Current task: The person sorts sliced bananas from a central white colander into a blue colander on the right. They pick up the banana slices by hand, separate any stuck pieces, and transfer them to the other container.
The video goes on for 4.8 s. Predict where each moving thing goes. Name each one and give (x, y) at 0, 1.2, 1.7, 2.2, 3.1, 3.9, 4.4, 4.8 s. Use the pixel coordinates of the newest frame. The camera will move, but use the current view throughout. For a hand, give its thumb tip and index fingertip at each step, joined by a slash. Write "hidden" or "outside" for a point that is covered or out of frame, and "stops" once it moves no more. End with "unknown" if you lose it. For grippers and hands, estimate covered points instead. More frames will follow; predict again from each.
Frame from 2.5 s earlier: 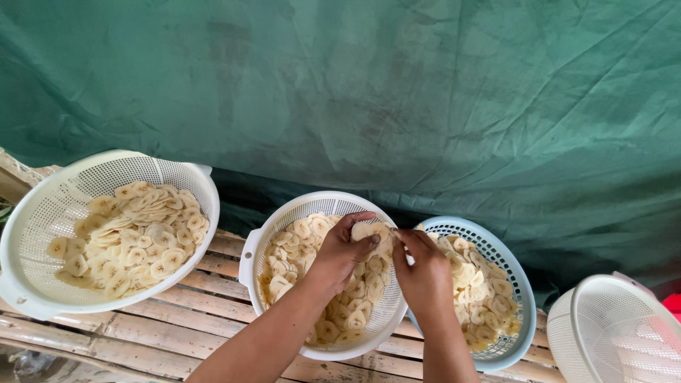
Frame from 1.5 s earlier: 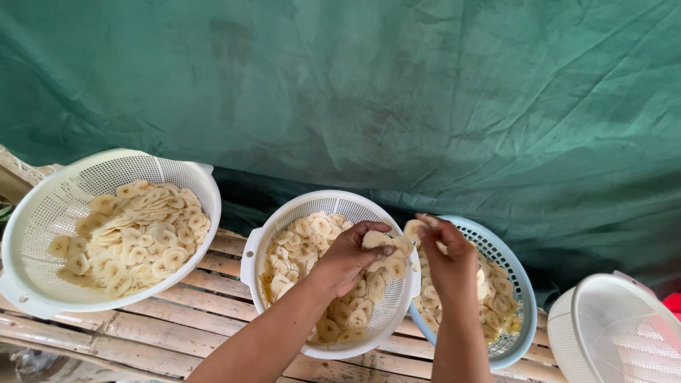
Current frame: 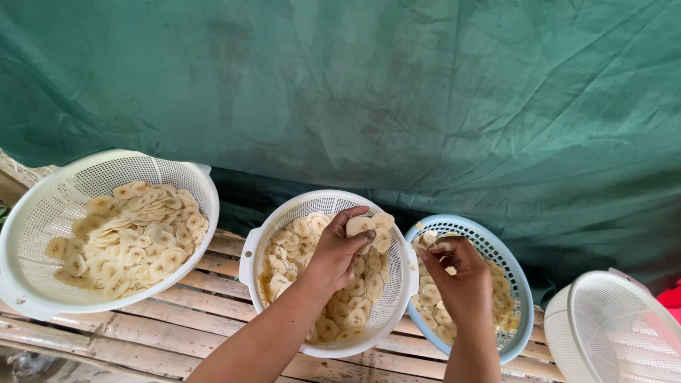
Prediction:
bunch of banana slices: (371, 228) (373, 227) (372, 228) (377, 235) (382, 244) (372, 242) (388, 252) (386, 249)
left hand: (373, 233)/(369, 211) (377, 234)/(372, 210) (379, 237)/(377, 221) (382, 241)/(383, 229) (386, 249)/(390, 239) (384, 241)/(386, 238) (393, 255)/(393, 253) (383, 242)/(387, 246)
right hand: (424, 255)/(431, 251) (490, 260)/(490, 251) (416, 247)/(418, 234) (499, 266)/(507, 255) (480, 252)/(486, 244) (463, 245)/(466, 239) (410, 254)/(407, 244) (430, 256)/(429, 244)

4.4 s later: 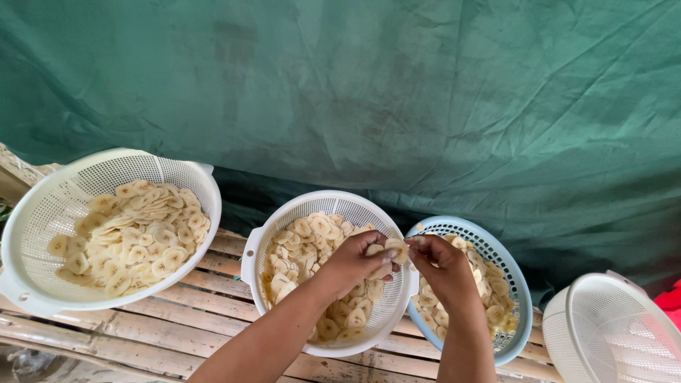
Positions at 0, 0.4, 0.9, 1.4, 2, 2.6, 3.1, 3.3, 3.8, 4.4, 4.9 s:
bunch of banana slices: (388, 252) (387, 249) (389, 249) (383, 247) (382, 234) (389, 241) (388, 239) (389, 241) (407, 245) (405, 231) (393, 248)
left hand: (393, 256)/(394, 254) (384, 243)/(388, 246) (386, 245)/(390, 245) (377, 257)/(388, 214) (379, 245)/(385, 210) (374, 244)/(385, 218) (384, 241)/(384, 238) (386, 242)/(385, 241) (409, 247)/(410, 246) (407, 230)/(408, 227) (397, 235)/(406, 226)
right hand: (410, 254)/(408, 245) (431, 256)/(429, 245) (419, 247)/(423, 230) (498, 250)/(501, 234) (381, 239)/(387, 227) (414, 234)/(409, 221) (434, 237)/(432, 228) (489, 256)/(491, 247) (428, 244)/(429, 227) (506, 287)/(512, 271) (430, 246)/(430, 231)

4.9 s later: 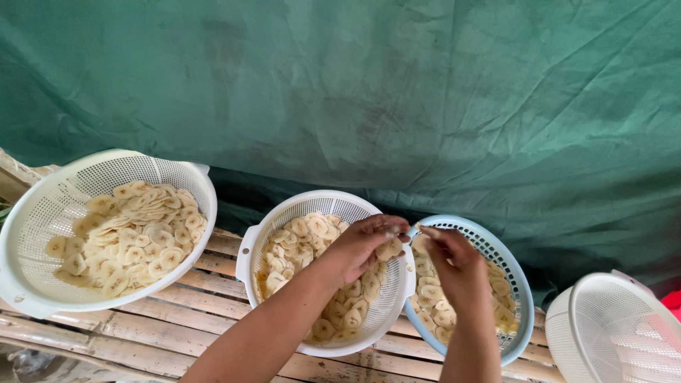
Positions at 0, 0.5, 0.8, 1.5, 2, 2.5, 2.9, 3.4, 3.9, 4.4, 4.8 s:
bunch of banana slices: (388, 247) (396, 241) (391, 239) (398, 236) (398, 242) (405, 249) (406, 256) (396, 236) (384, 239) (395, 235) hidden
left hand: (392, 234)/(401, 225) (378, 243)/(397, 201) (384, 245)/(391, 201) (391, 241)/(397, 202) (388, 249)/(400, 208) (396, 251)/(408, 217) (393, 255)/(410, 221) (386, 237)/(395, 208) (377, 228)/(386, 197) (383, 227)/(389, 205) (321, 243)/(328, 233)
right hand: (425, 244)/(425, 229) (403, 256)/(410, 235) (398, 245)/(400, 232) (432, 259)/(432, 239) (444, 250)/(446, 237) (429, 248)/(435, 229) (425, 252)/(423, 243) (477, 255)/(486, 247) (481, 248)/(481, 239) (406, 251)/(406, 237) (527, 258)/(526, 255)

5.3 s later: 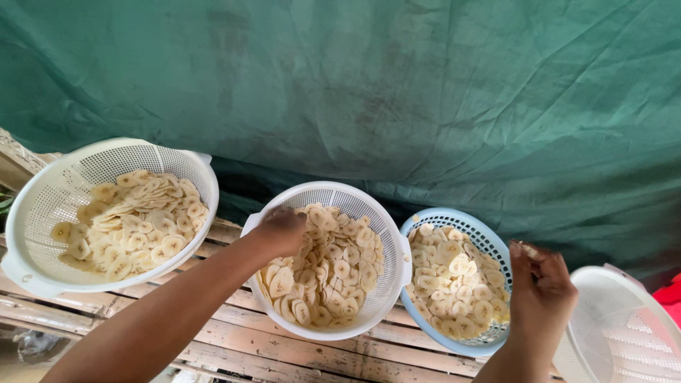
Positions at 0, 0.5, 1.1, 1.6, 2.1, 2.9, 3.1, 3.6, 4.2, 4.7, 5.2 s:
bunch of banana slices: hidden hidden (355, 207) (379, 208) (382, 214) (378, 215) (381, 216) (380, 218) (380, 220) (383, 223) (386, 220)
left hand: (295, 241)/(298, 224) (299, 241)/(305, 226) (338, 196)/(356, 191) (366, 205)/(382, 192) (375, 217)/(385, 200) (367, 214)/(377, 201) (369, 216)/(379, 202) (379, 222)/(383, 207) (388, 226)/(390, 211) (392, 229)/(394, 215) (383, 228)/(393, 211)
right hand: (515, 252)/(520, 249) (453, 241)/(456, 235) (381, 227)/(383, 210) (387, 218)/(390, 207) (396, 217)/(396, 214) (397, 227)/(398, 216) (404, 229)/(403, 214) (398, 227)/(404, 219) (398, 229)/(405, 223) (405, 230)/(405, 220) (489, 225)/(496, 224)

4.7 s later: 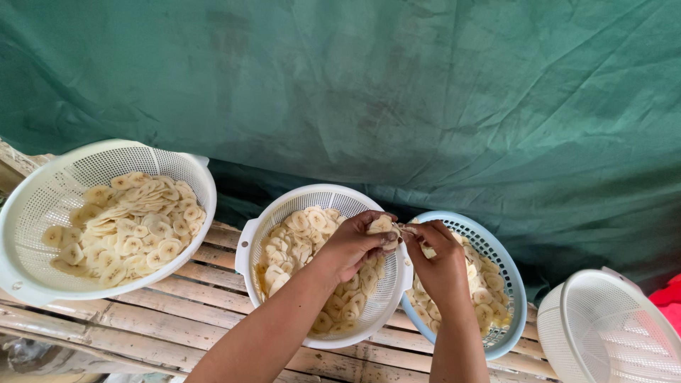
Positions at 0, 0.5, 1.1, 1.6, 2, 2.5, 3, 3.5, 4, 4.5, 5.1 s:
bunch of banana slices: (384, 229) (386, 226) (376, 221) (378, 222) (384, 219) (388, 219) (377, 211) (388, 215) (390, 221) (385, 240) (389, 235)
left hand: (393, 235)/(394, 221) (384, 235)/(393, 217) (388, 231)/(387, 211) (383, 226)/(386, 212) (363, 208)/(385, 201) (371, 223)/(388, 201) (361, 207)/(377, 191) (371, 218)/(388, 203) (377, 226)/(390, 206) (382, 245)/(397, 223) (379, 240)/(397, 218)
right hand: (407, 237)/(407, 226) (489, 232)/(496, 231) (451, 231)/(453, 228) (405, 237)/(407, 227) (422, 234)/(426, 222) (387, 238)/(397, 231) (475, 232)/(481, 223) (392, 232)/(394, 219) (457, 224)/(459, 211) (396, 250)/(391, 232) (463, 230)/(464, 218)

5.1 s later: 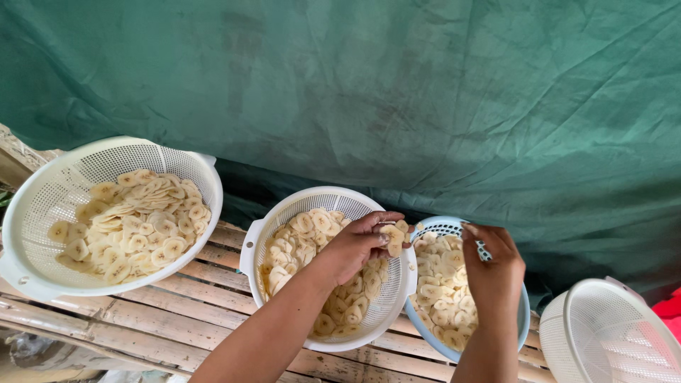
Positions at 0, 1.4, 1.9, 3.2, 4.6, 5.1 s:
bunch of banana slices: (394, 236) (390, 232) (380, 224) (383, 224) (390, 241) (396, 239)
left hand: (384, 241)/(402, 220) (382, 239)/(395, 214) (369, 226)/(380, 201) (385, 231)/(387, 204) (383, 235)/(395, 235) (392, 236)/(400, 234)
right hand: (468, 233)/(469, 221) (406, 228)/(406, 217) (398, 249)/(401, 229) (461, 230)/(467, 229) (405, 243)/(410, 234) (467, 253)/(468, 241)

